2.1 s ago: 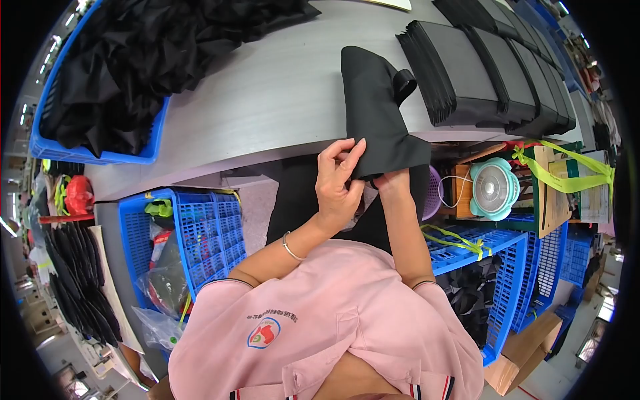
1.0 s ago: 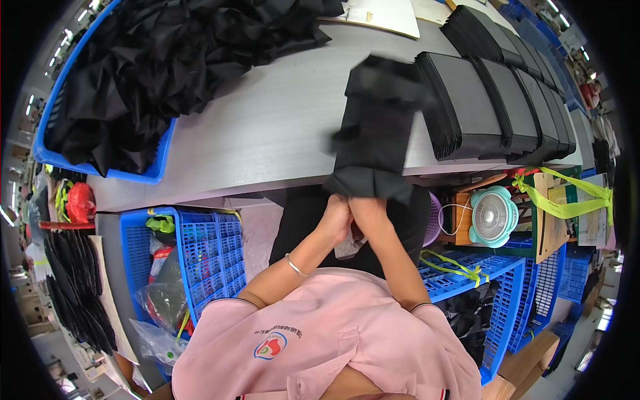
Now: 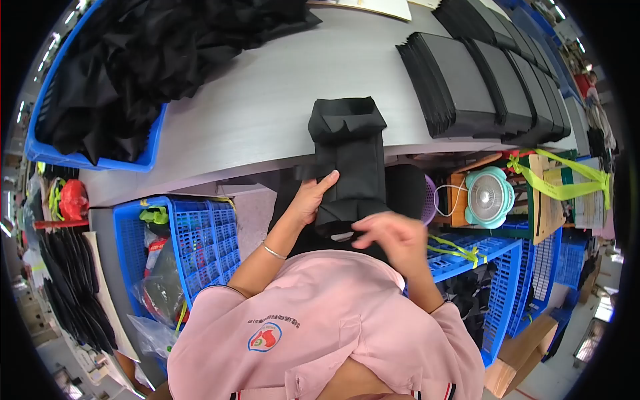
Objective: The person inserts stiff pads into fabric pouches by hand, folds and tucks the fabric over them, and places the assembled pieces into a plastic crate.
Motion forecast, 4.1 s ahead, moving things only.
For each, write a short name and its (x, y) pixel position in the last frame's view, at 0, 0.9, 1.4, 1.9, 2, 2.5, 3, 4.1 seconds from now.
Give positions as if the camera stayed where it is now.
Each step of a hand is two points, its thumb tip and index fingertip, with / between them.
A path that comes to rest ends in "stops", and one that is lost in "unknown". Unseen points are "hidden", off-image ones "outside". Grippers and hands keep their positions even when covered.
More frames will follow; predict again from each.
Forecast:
black fabric pouch with strap loop: (349, 165) (338, 165) (366, 156) (358, 152) (360, 149) (362, 150) (370, 151) (466, 279)
left hand: (338, 173)/(343, 169) (346, 166)/(345, 160) (363, 150)/(362, 142) (338, 136)/(332, 123) (349, 130)/(348, 117) (395, 160)/(407, 132) (389, 155)/(406, 139) (348, 158)/(352, 154)
right hand: (374, 226)/(365, 221) (362, 170)/(371, 170) (398, 130)/(394, 132) (395, 152)/(398, 169) (396, 152)/(397, 165) (405, 205)/(404, 207) (397, 197)/(397, 186) (464, 286)/(461, 287)

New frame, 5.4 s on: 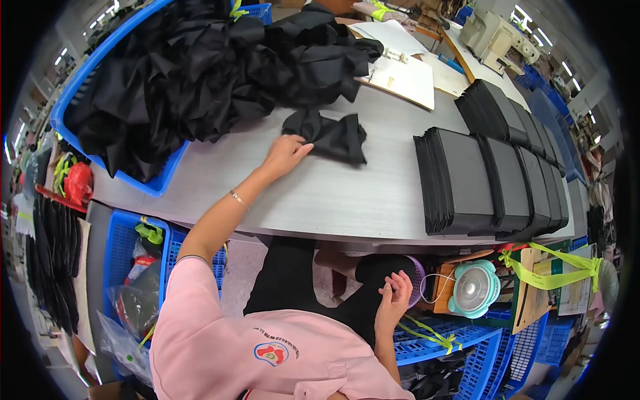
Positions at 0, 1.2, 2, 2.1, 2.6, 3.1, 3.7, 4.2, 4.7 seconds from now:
black fabric pouch with strap loop: (327, 135) (349, 220) (380, 269) (379, 277) (378, 268) (371, 249) (344, 260) (356, 310) (347, 281)
left hand: (308, 149)/(301, 152) (371, 285)/(371, 280) (367, 241)/(367, 233) (370, 248)/(369, 243) (368, 285)/(357, 255) (355, 249)/(356, 251) (354, 219)/(358, 222) (359, 292)/(367, 301) (365, 280)/(378, 278)
right hand: (389, 285)/(393, 275) (348, 247)/(351, 238) (362, 270)/(369, 252) (362, 274)/(371, 254) (366, 255)/(374, 235) (359, 241)/(353, 237) (389, 278)/(409, 260) (366, 268)/(366, 268) (319, 282)/(317, 279)

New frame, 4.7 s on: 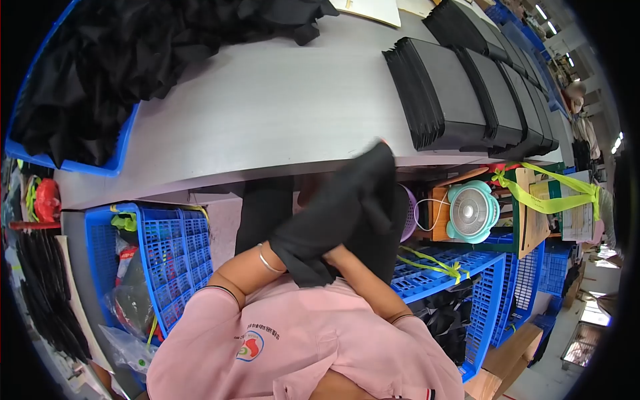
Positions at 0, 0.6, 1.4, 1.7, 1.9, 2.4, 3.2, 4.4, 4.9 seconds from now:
black fabric pouch with strap loop: (335, 213) (300, 198) (317, 206) (316, 210) (308, 189) (341, 95) (354, 114) (353, 88) (353, 88)
left hand: (357, 206)/(371, 202) (307, 187)/(325, 167) (334, 216)/(346, 191) (330, 219)/(340, 201) (322, 203)/(327, 183) (312, 166)/(322, 157) (347, 114)/(361, 116) (308, 104)/(304, 82) (423, 395)/outside
right hand: (305, 222)/(301, 220) (372, 209)/(360, 191) (369, 189)/(370, 164) (366, 194)/(360, 182) (374, 222)/(374, 219) (407, 94)/(417, 86) (390, 133)/(380, 124) (401, 122)/(415, 94) (436, 94)/(452, 90)

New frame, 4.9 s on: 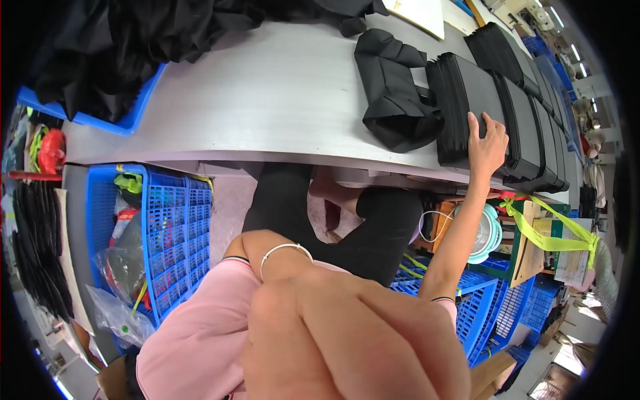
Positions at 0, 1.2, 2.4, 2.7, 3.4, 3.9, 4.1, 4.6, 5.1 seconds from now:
black fabric pouch with strap loop: (393, 92) (393, 92) (399, 88) (391, 125) (413, 133) (406, 132) (406, 134) (398, 133) (389, 124)
stiff dark gray pad: (481, 100) (359, 165) (388, 178) (378, 201) hidden hidden hidden hidden hidden
left hand: (455, 396)/outside (357, 171)/(384, 148) (390, 138)/(408, 131) (380, 187)/(400, 183) (372, 188)/(403, 156) (372, 190)/(404, 164) (371, 191)/(404, 168) (371, 197)/(398, 173) (324, 170)/(332, 149)
right hand: (471, 116)/(485, 115) (382, 225)/(381, 225) (398, 176)/(403, 161) (390, 161)/(389, 153) (419, 163)/(403, 150) (413, 163)/(398, 153) (413, 165)/(397, 155) (400, 162)/(389, 154) (381, 170)/(379, 154)

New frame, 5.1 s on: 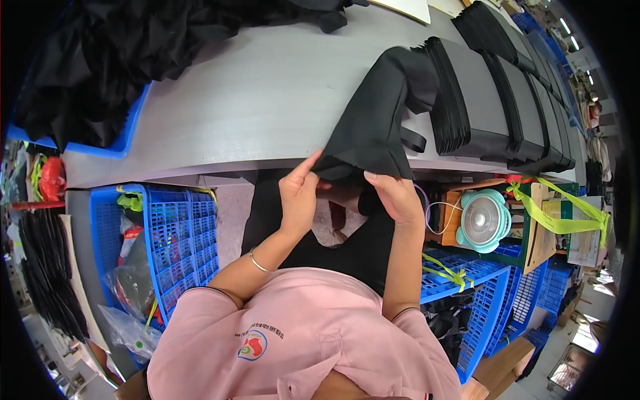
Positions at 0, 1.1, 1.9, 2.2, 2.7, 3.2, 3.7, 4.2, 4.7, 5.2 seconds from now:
black fabric pouch with strap loop: (378, 118) (359, 114) (360, 119) (363, 130) (353, 139) (392, 206) (465, 314) hidden hidden hidden
black fabric pouch with strap loop: hidden hidden hidden hidden hidden hidden hidden outside (302, 51) (296, 125)
left hand: (315, 173)/(322, 150) (319, 159)/(320, 170) (356, 181)/(366, 175) (377, 139)/(397, 132) (368, 120)/(371, 85) (385, 167)/(392, 142) (342, 128)/(340, 117) (309, 35)/(314, 16) (298, 71)/(277, 43) (316, 192)/(315, 158)
right hand: (372, 168)/(369, 151) (332, 159)/(333, 150) (353, 175)/(351, 167) (345, 180)/(346, 169) (384, 213)/(415, 200) (409, 245)/(409, 240) (451, 332)/(453, 330) (437, 256)/(449, 247) (392, 205)/(398, 189) (331, 183)/(338, 157)

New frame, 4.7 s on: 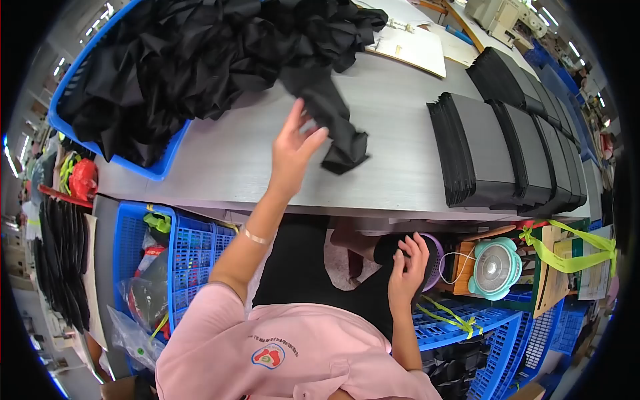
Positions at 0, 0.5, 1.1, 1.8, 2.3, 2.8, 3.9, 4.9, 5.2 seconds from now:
black fabric pouch with strap loop: (328, 113) (319, 178) (365, 199) (377, 263) (411, 222) (393, 207) (362, 322) (330, 306) (325, 311)
left hand: (323, 131)/(308, 104) (332, 236)/(333, 207) (379, 271)/(377, 266) (372, 221)/(384, 199) (399, 301)/(408, 270) (375, 184)/(375, 185) (354, 302)/(371, 303) (365, 320)/(374, 298) (350, 312)/(367, 287)
right hand: (401, 253)/(407, 238) (347, 230)/(354, 208) (352, 237)/(350, 221) (364, 248)/(365, 235) (402, 210)/(402, 200) (380, 193)/(373, 178) (369, 265)/(363, 272) (378, 294)/(383, 293) (395, 315)/(382, 313)

